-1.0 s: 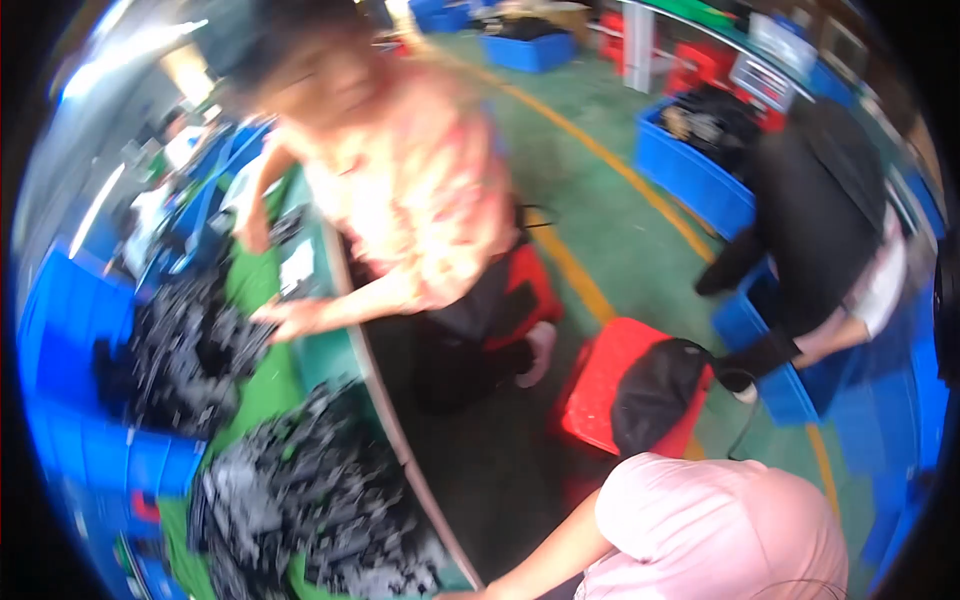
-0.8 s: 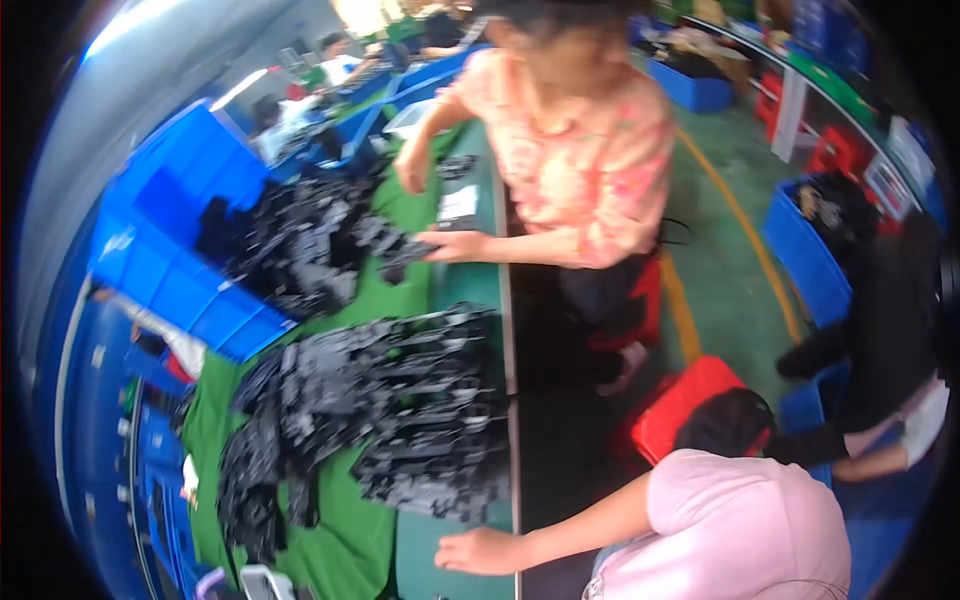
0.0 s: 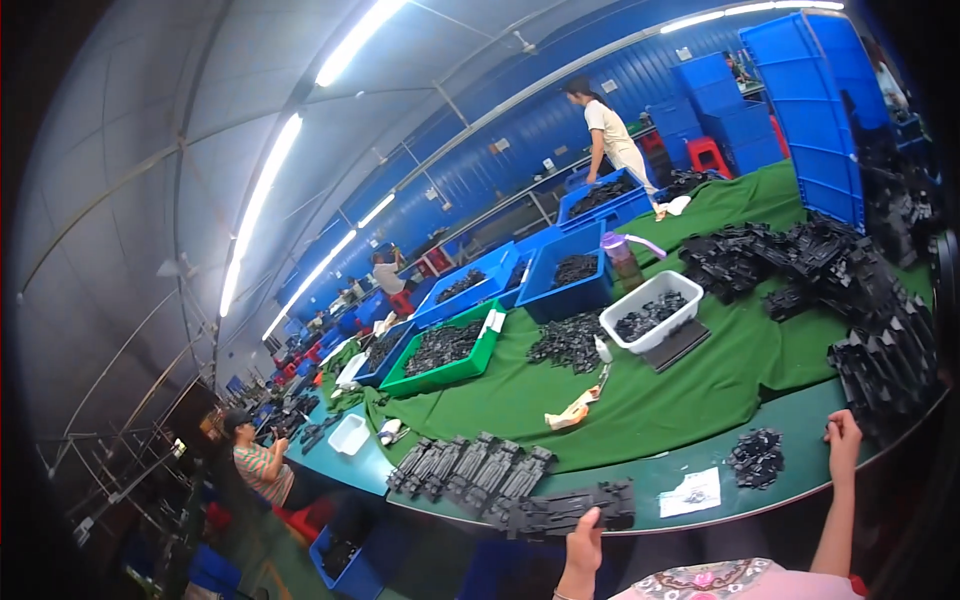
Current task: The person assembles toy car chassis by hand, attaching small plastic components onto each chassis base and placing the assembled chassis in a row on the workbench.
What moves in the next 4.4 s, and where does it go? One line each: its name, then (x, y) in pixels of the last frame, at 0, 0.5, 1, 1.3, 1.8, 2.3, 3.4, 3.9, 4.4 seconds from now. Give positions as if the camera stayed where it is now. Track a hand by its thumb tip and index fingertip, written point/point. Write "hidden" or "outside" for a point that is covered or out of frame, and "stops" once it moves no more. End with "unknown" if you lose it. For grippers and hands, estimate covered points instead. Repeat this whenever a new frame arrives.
black toy car chassis: (570, 510) (588, 483) (594, 528) (594, 544) (604, 541) (605, 545) (643, 506) (575, 519) (578, 519)
small black plastic component: hidden hidden hidden (739, 466) (700, 492) (695, 496) (733, 477) hidden hidden
left hand: (594, 514)/(594, 505) (610, 505)/(621, 492) (609, 534)/(607, 516) (607, 554)/(603, 534) (623, 550)/(617, 531) (632, 550)/(632, 537) (683, 505)/(675, 477) (604, 514)/(586, 493) (612, 513)/(597, 493)
right hand: (833, 424)/(832, 422) (831, 413)/(830, 411) (828, 425)/(825, 427) (746, 468)/(746, 460) (708, 494)/(707, 486) (703, 497)/(706, 491) (734, 486)/(735, 474) (708, 498)/(706, 492) (713, 493)/(710, 485)

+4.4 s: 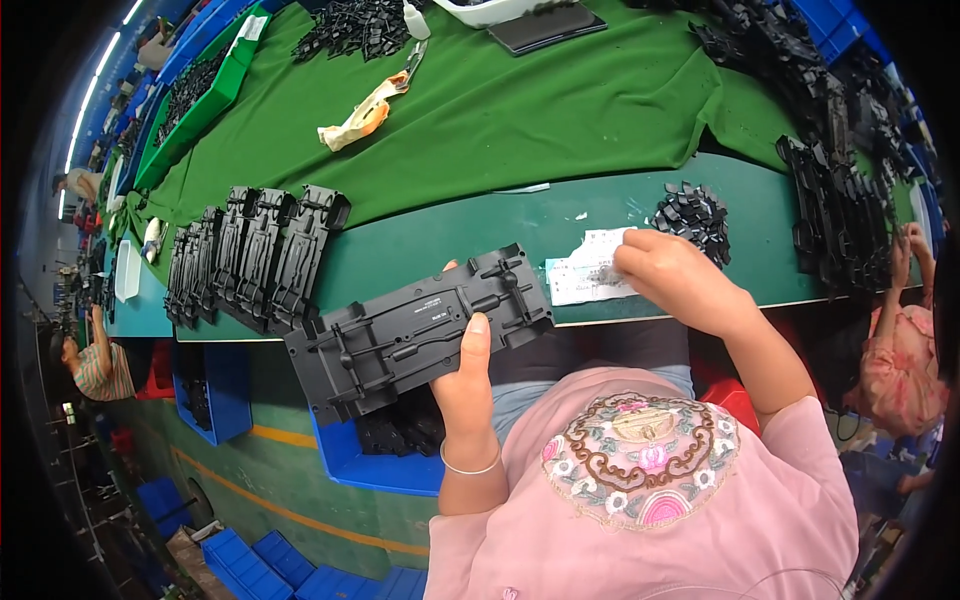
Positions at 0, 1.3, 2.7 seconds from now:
black toy car chassis: (420, 333) (533, 318) (566, 344)
small black plastic component: hidden (647, 321) (636, 296)
left hand: (479, 318)/(441, 274) (618, 307)/(604, 246) (627, 306)/(603, 237)
right hand: (634, 278)/(631, 267) (650, 334)/(663, 320) (638, 310)/(650, 308)

